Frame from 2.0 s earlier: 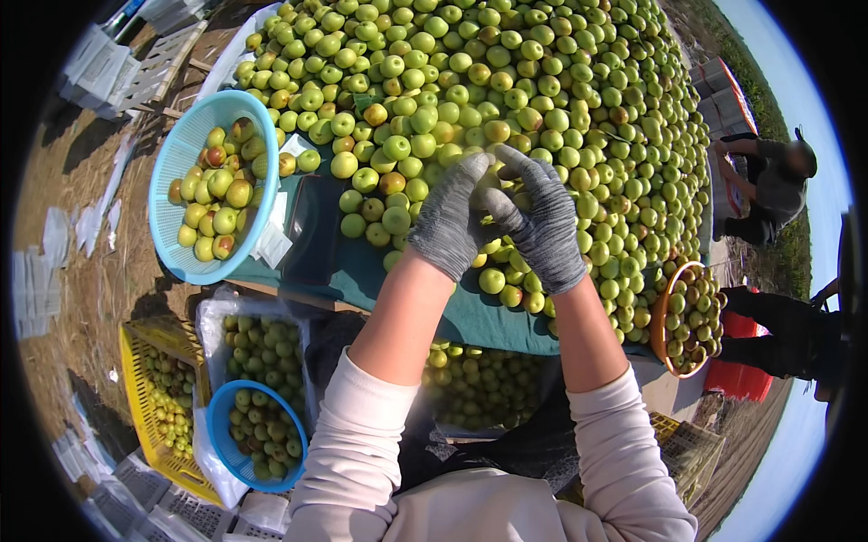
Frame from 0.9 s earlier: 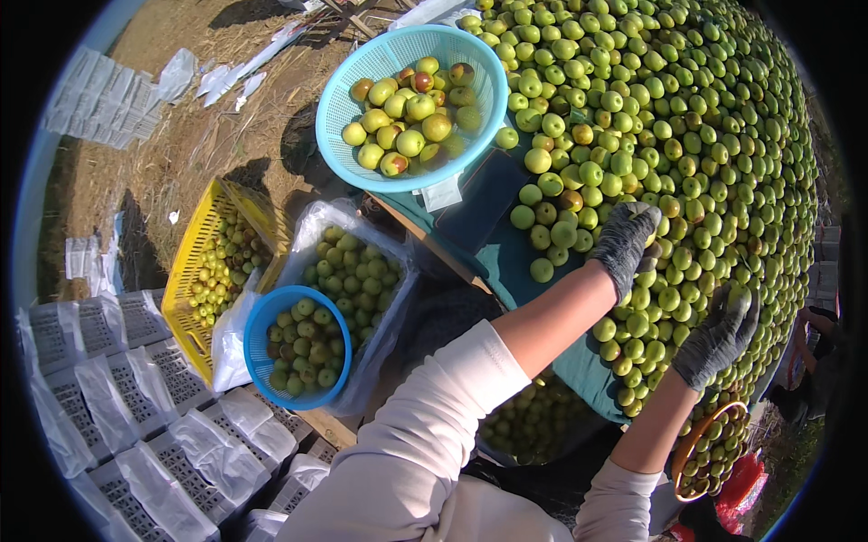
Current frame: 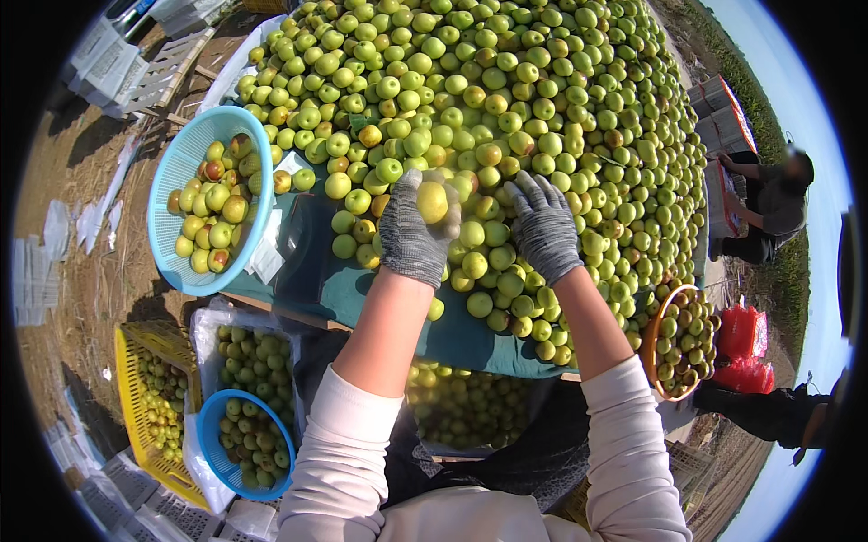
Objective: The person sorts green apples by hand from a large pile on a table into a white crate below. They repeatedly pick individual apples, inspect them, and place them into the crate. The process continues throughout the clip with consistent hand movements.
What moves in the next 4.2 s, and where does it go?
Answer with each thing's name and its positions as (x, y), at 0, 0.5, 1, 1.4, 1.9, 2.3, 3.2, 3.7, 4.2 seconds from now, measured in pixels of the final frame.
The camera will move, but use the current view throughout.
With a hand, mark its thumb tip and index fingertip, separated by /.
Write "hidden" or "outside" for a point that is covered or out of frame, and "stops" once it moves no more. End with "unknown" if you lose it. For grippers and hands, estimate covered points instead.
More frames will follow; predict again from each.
yellow-green apple: (431, 202) (434, 209) (452, 183) (430, 188) hidden hidden hidden hidden hidden
green apple: hidden (581, 206) (556, 128) hidden hidden hidden hidden hidden hidden
left hand: (411, 166)/(434, 172) (413, 172)/(430, 183) (463, 177)/(449, 172) (429, 175)/(431, 174) (473, 204)/(466, 187) (459, 204)/(453, 188) (456, 199)/(450, 186) (461, 201)/(457, 185) (474, 201)/(470, 187)
right hand: (523, 218)/(512, 184) (581, 197)/(580, 182) (556, 117)/(564, 98) (493, 192)/(489, 158) (563, 150)/(583, 132) (524, 154)/(533, 140) (581, 103)/(583, 98) (558, 102)/(561, 89) (567, 109)/(577, 103)

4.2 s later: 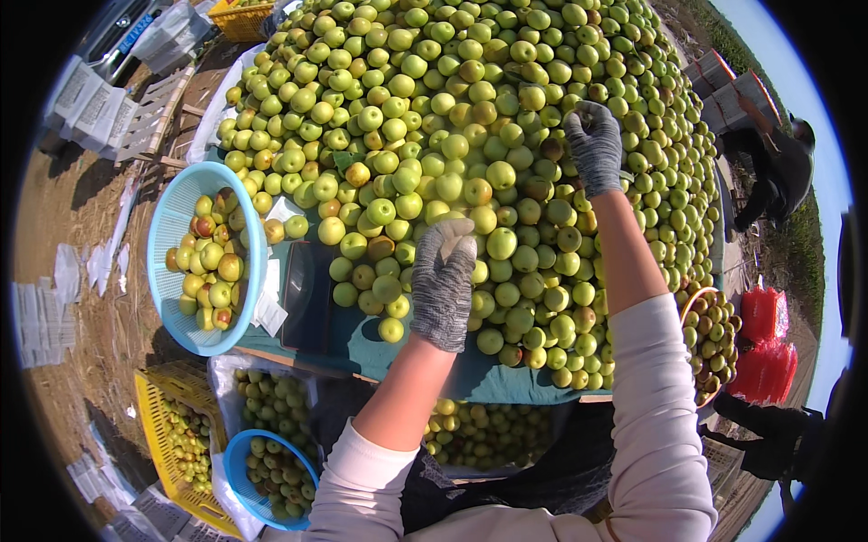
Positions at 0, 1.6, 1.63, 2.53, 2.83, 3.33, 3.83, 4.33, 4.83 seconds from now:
right hand: (567, 117)/(577, 108) (588, 106)/(596, 95) (588, 104)/(596, 89) (544, 181)/(542, 167) (548, 211)/(546, 199) (636, 151)/(632, 137) (558, 201)/(573, 161) (601, 206)/(610, 177) (647, 188)/(652, 176)

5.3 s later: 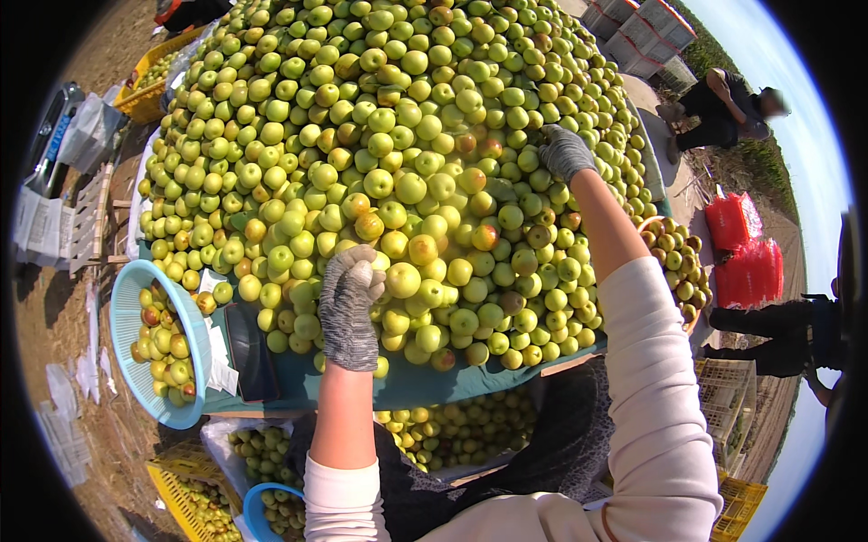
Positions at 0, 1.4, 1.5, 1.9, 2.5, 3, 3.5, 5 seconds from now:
yellow apple with red blush: (423, 249) (366, 260) (368, 262) (360, 290) (160, 346) hidden hidden hidden
left hand: (363, 264)/(365, 255) (338, 280)/(361, 235) (340, 284)/(362, 232) (332, 258)/(351, 242) (148, 382)/(145, 332) (291, 249)/(312, 238) (154, 329)/(169, 299) (316, 257)/(334, 244)
right hand: (540, 148)/(546, 135) (476, 159)/(481, 135) (482, 159)/(487, 138) (509, 196)/(503, 192) (449, 244)/(448, 214) (401, 234)/(398, 213) (465, 231)/(454, 214) (481, 247)/(488, 235)

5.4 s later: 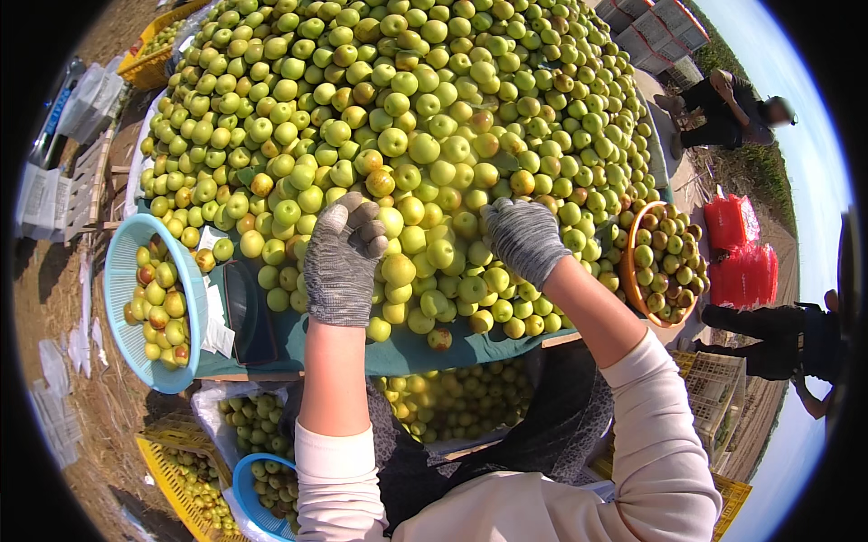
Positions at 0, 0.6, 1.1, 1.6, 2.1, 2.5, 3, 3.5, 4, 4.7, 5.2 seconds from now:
yellow-green apple: hidden (442, 246) (373, 243) (373, 222) hidden hidden hidden hidden hidden hidden hidden
reddish apple: hidden hidden hidden hidden (407, 242) (148, 316) (154, 323) stops
left hand: (334, 209)/(352, 199) (418, 223)/(431, 216) (368, 205)/(374, 205) (401, 223)/(372, 186) (420, 238)/(409, 212) (143, 287)/(136, 290) (186, 251)/(183, 245) (250, 198)/(247, 189) (268, 212)/(263, 202) (353, 215)/(352, 206) (367, 212)/(380, 197)
right hand: (492, 235)/(495, 219) (449, 259)/(453, 218) (513, 197)/(518, 169) (569, 182)/(569, 177) (452, 244)/(407, 256) (604, 177)/(610, 161) (613, 167)/(616, 153) (286, 441)/(253, 343) (570, 250)/(575, 228) (556, 162)/(568, 148) (436, 222)/(435, 171)

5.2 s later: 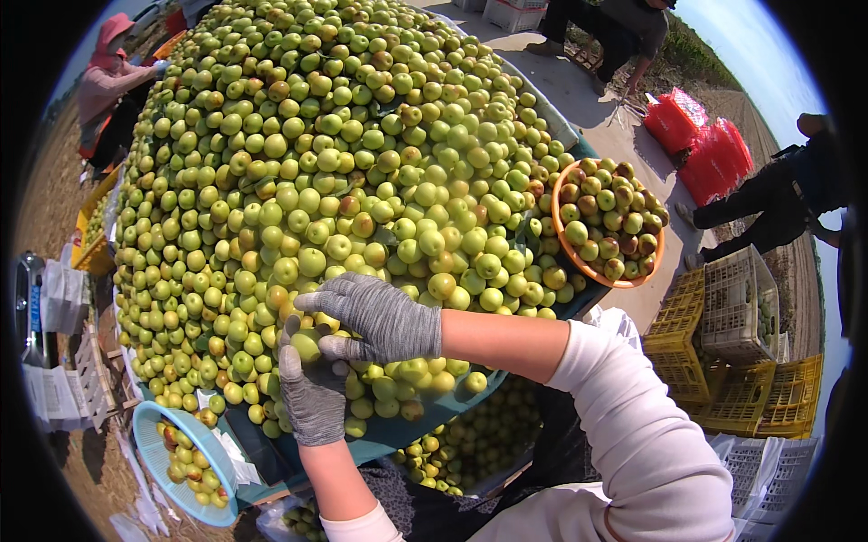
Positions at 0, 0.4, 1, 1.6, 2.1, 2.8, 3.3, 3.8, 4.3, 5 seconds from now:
green apple: (306, 347) (297, 375) (324, 359) (319, 367) (315, 374) (312, 381) (314, 383) (316, 385) (330, 384) (301, 414)
left hand: (284, 347)/(295, 324) (272, 356)/(289, 342) (306, 341)/(319, 330) (303, 326)/(303, 316) (296, 351)/(296, 341) (290, 357)/(294, 344) (293, 361)/(296, 348) (293, 361)/(296, 350) (316, 359)/(310, 339) (235, 403)/(266, 359)
right hand: (333, 333)/(313, 291) (497, 141)/(498, 143) (492, 153)/(487, 136) (268, 461)/(229, 406) (515, 156)/(519, 140) (483, 134)/(484, 132) (480, 124)/(491, 106) (471, 99)/(473, 94) (450, 126)/(448, 107) (372, 404)/(335, 374)

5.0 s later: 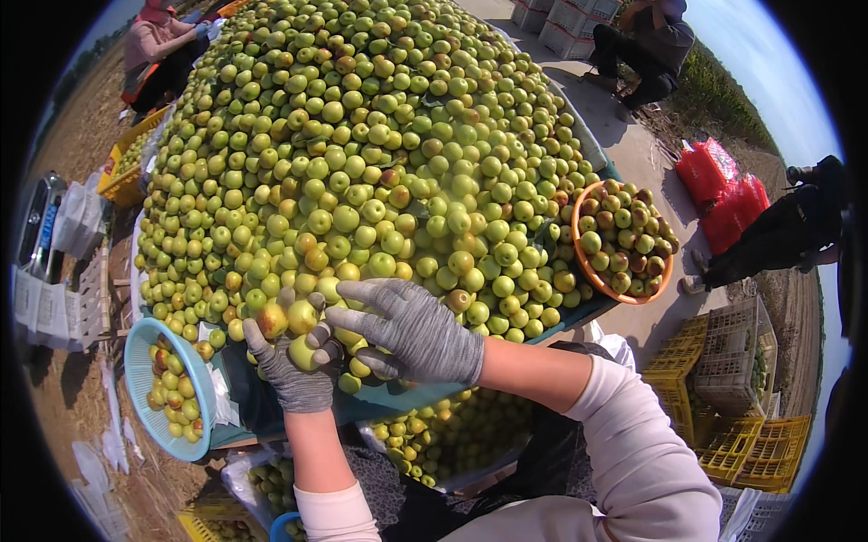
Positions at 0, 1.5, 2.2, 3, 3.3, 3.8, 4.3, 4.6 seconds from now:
green apple: hidden hidden hidden hidden (537, 142) (328, 314) (341, 318) (354, 316)
left hand: (242, 327)/(285, 292) (345, 296)/(347, 287) (347, 300)/(347, 287) (344, 303)/(344, 296) (342, 303)/(346, 291) (317, 298)/(323, 285) (328, 298)/(338, 287) (349, 292)/(360, 281)
right hand: (377, 351)/(350, 310) (553, 158)/(561, 161) (499, 161)/(515, 156) (544, 158)/(548, 144) (522, 149)/(527, 136) (450, 171)/(447, 160) (528, 166)/(531, 157) (557, 146)/(570, 137)

